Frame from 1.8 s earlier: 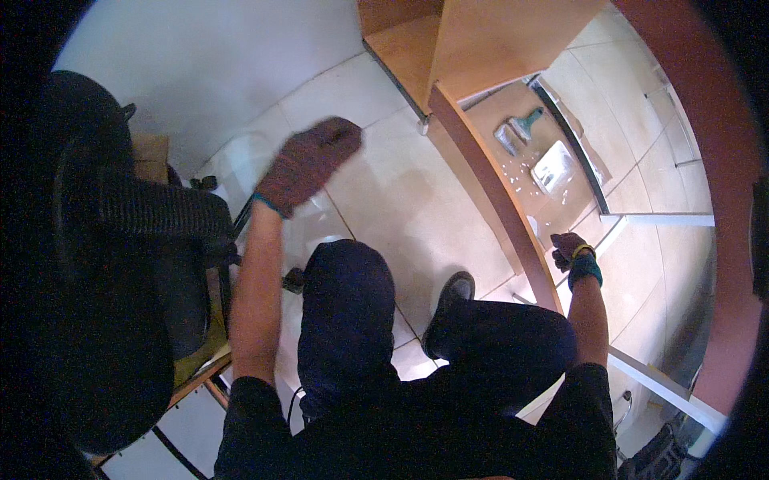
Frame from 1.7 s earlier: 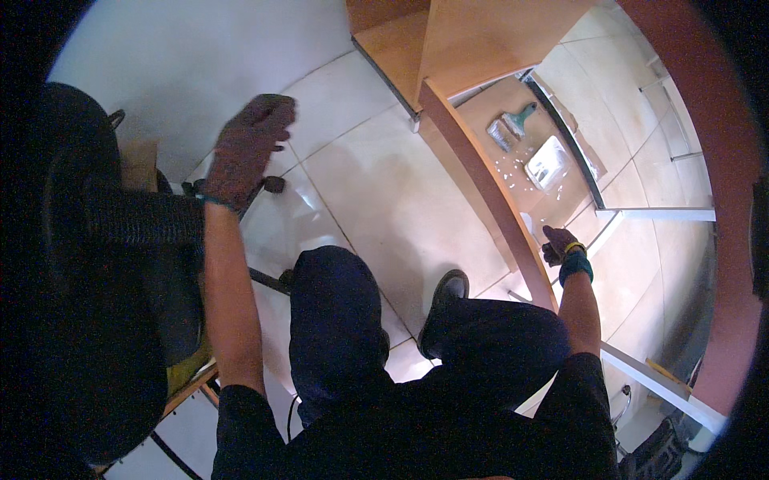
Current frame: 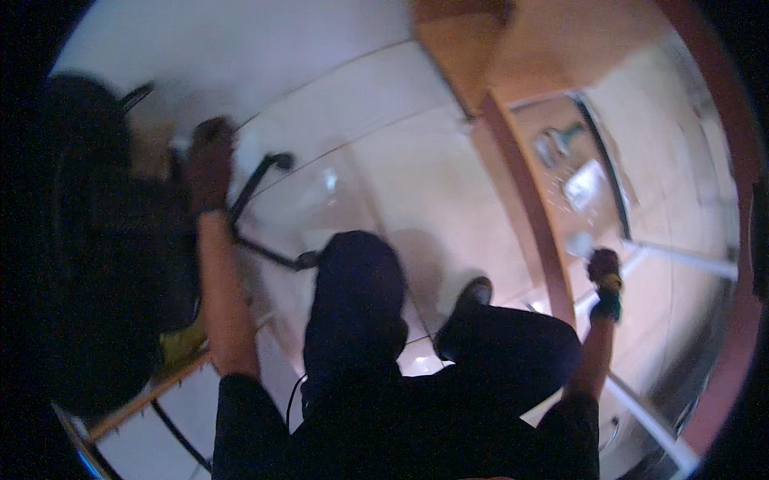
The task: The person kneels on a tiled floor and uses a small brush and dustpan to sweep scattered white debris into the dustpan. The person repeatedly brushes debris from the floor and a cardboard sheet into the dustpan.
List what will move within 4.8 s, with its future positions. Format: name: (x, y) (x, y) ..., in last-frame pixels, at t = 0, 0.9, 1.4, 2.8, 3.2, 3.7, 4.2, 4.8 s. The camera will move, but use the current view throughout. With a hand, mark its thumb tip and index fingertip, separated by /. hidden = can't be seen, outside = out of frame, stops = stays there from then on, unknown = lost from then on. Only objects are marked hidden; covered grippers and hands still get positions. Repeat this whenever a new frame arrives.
small white plastic cup: (580, 245) (535, 164) (367, 90) (349, 73) stops
left hand: (218, 139)/(221, 123) (253, 125)/(251, 127) (314, 82)/(310, 88) (354, 186)/(350, 188) (389, 173)/(382, 172) (473, 190)/(455, 190) (491, 167)/(471, 159) (479, 154)/(465, 145)
right hand: (589, 264)/(592, 264) (585, 189)/(594, 193) (411, 98)/(414, 92) (354, 72)/(370, 69) (402, 185)/(407, 177) (540, 254)/(539, 246) (531, 244)/(547, 223) (562, 219)/(531, 237)

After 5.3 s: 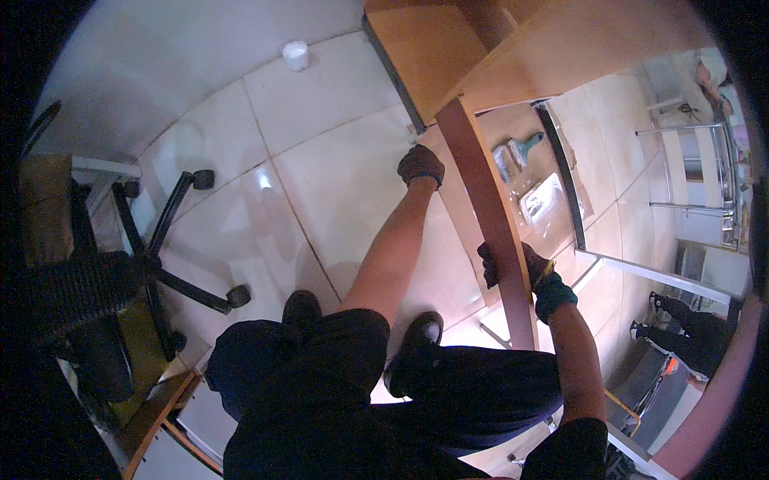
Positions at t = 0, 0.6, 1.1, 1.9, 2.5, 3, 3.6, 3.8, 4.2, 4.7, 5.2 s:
green-handled paintbrush: (514, 154) (514, 154) (514, 154) (514, 154) (514, 154) (514, 154) (514, 154) (514, 154) (522, 149) (533, 143) (601, 191)
left hand: (430, 161)/(422, 155) (415, 172)/(414, 160) (404, 179)/(402, 166) (390, 177)/(396, 170) (386, 184)/(392, 176) (388, 177)/(393, 175) (407, 186)/(406, 189) (421, 201)/(418, 202) (419, 203)/(416, 201) (412, 198)/(411, 197) (432, 197)/(427, 193)
right hand: (498, 239)/(487, 251) (503, 241)/(492, 252) (494, 239)/(486, 252) (485, 221)/(479, 235) (476, 203)/(468, 212) (487, 210)/(483, 206) (557, 174)/(552, 162) (554, 165)/(546, 147) (538, 139)/(532, 136) (568, 155)/(566, 146) (609, 222)/(608, 216)

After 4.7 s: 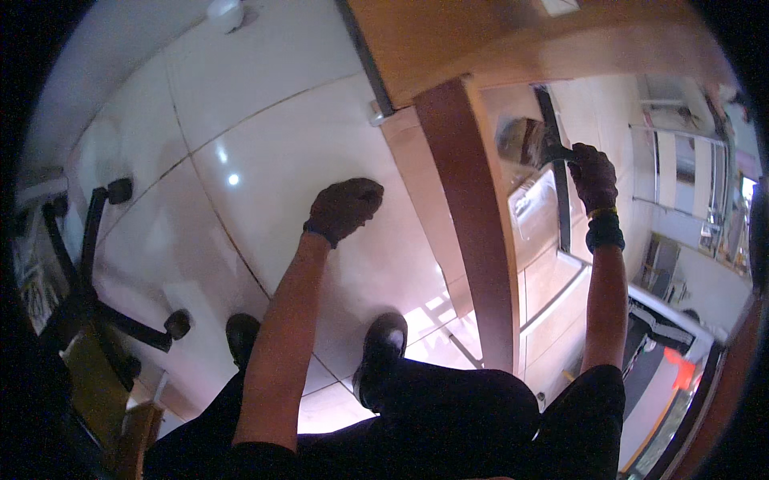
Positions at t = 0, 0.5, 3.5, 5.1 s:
green-handled paintbrush: (541, 145) (612, 218) hidden (566, 209)
clear rectangular plastic tray: (532, 202) (532, 202) (513, 189) (529, 175)
left hand: (379, 198)/(378, 195) (404, 198)/(398, 192) (520, 171)/(515, 141) (545, 133)/(534, 124)
right hand: (575, 162)/(574, 150) (609, 245)/(608, 237) (640, 315)/(631, 315) (581, 244)/(579, 230)

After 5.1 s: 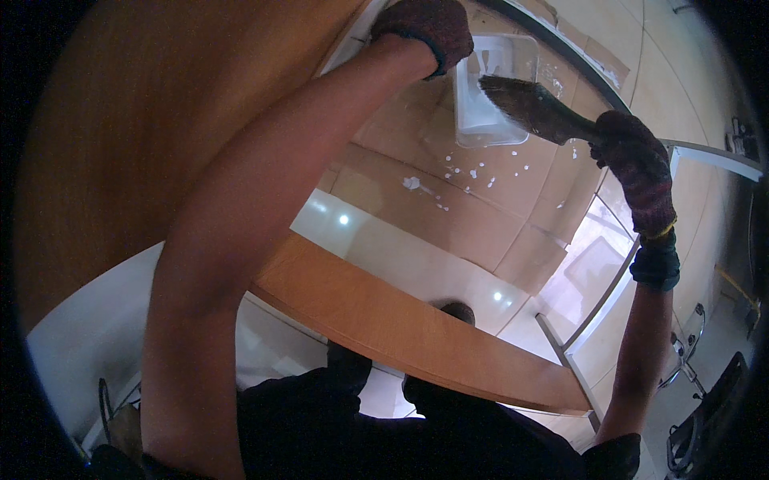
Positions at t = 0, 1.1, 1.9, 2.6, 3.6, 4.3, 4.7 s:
green-handled paintbrush: (547, 114) (567, 103) (552, 124) (548, 118) (564, 101) (504, 20) (436, 9)
clear rectangular plastic tray: (495, 90) (486, 81) (502, 83) (503, 83) (469, 83) (449, 100) (448, 109)
left hand: (455, 35)/(440, 36) (448, 28)/(427, 33) (473, 23)/(454, 20) (472, 26)/(450, 27) (413, 49)/(409, 37) (371, 105)/(362, 101) (379, 110)/(367, 110)
right hand: (611, 145)/(601, 120) (621, 135)/(613, 110) (593, 162)/(589, 139) (595, 155)/(591, 132) (627, 136)/(616, 115) (555, 67)/(537, 42) (476, 42)/(458, 34)

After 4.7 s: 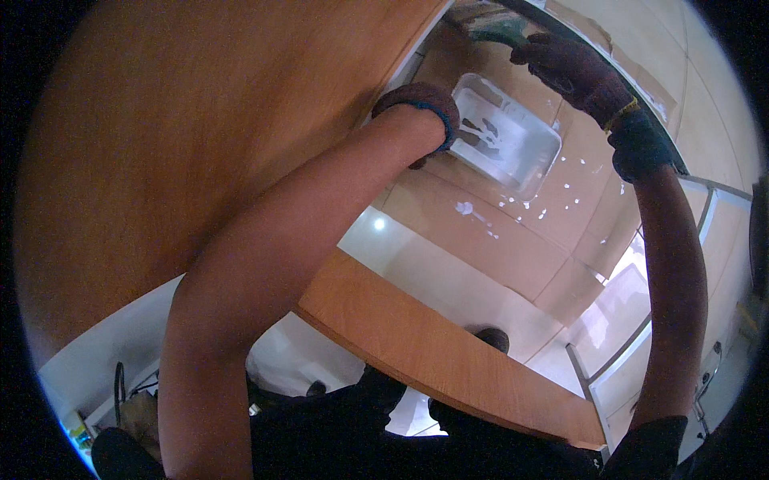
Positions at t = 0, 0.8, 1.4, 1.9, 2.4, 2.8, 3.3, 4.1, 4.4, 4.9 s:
green-handled paintbrush: (499, 29) (484, 21) (480, 18) (474, 14) (474, 13) (479, 16) (479, 17) (480, 15) (478, 20) (483, 22)
left hand: (436, 129)/(422, 127) (448, 116)/(433, 128) (451, 124)/(437, 129) (448, 126)/(435, 126) (447, 128)/(434, 125) (448, 128)/(436, 125) (448, 129)/(432, 126) (449, 128)/(435, 125) (453, 124)/(439, 125) (430, 150)/(427, 137)
right hand: (538, 68)/(520, 57) (521, 57)/(498, 46) (512, 52)/(489, 38) (508, 43)/(487, 30) (508, 48)/(488, 30) (508, 56)/(486, 37) (503, 54)/(483, 37) (512, 53)/(487, 37) (505, 61)/(490, 48) (499, 63)/(489, 49)

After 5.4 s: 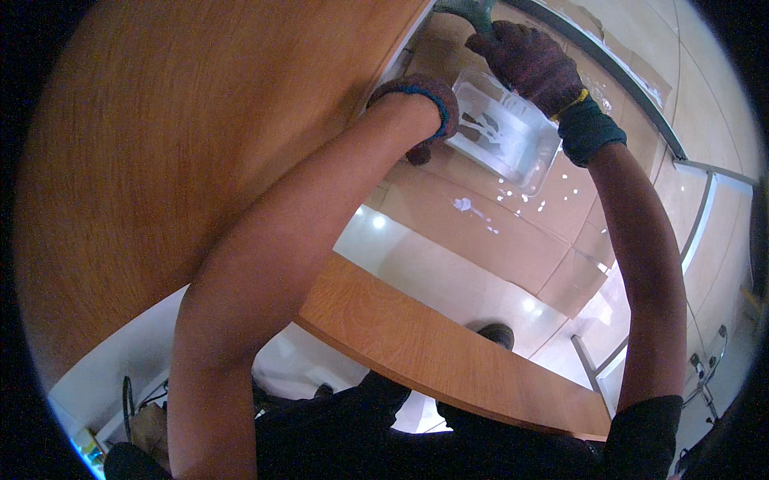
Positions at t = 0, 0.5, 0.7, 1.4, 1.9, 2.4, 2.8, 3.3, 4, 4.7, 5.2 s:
green-handled paintbrush: (471, 11) (473, 10) (475, 15) (479, 12) (474, 16) (476, 17) (471, 13) (471, 15) (597, 117) (586, 160) (597, 148)
clear rectangular plastic tray: (505, 131) (504, 131) (505, 131) (503, 130) (501, 132) (503, 133) (501, 134) (501, 133) (499, 128) (512, 111) (507, 103)
left hand: (427, 143)/(423, 132) (434, 130)/(421, 130) (416, 149)/(420, 132) (416, 152)/(422, 128) (435, 129)/(423, 128) (440, 123)/(425, 127) (439, 123)/(423, 125) (439, 125)/(424, 128) (416, 136)/(417, 128) (446, 102)/(447, 92) (462, 68)/(444, 52)
right hand: (494, 55)/(478, 38) (488, 55)/(477, 39) (487, 60)/(479, 43) (492, 61)/(480, 46) (493, 61)/(472, 42) (498, 59)/(476, 40) (493, 55)/(471, 35) (493, 54)/(475, 37) (658, 152)/(646, 133) (635, 185)/(624, 166) (643, 197)/(638, 171)

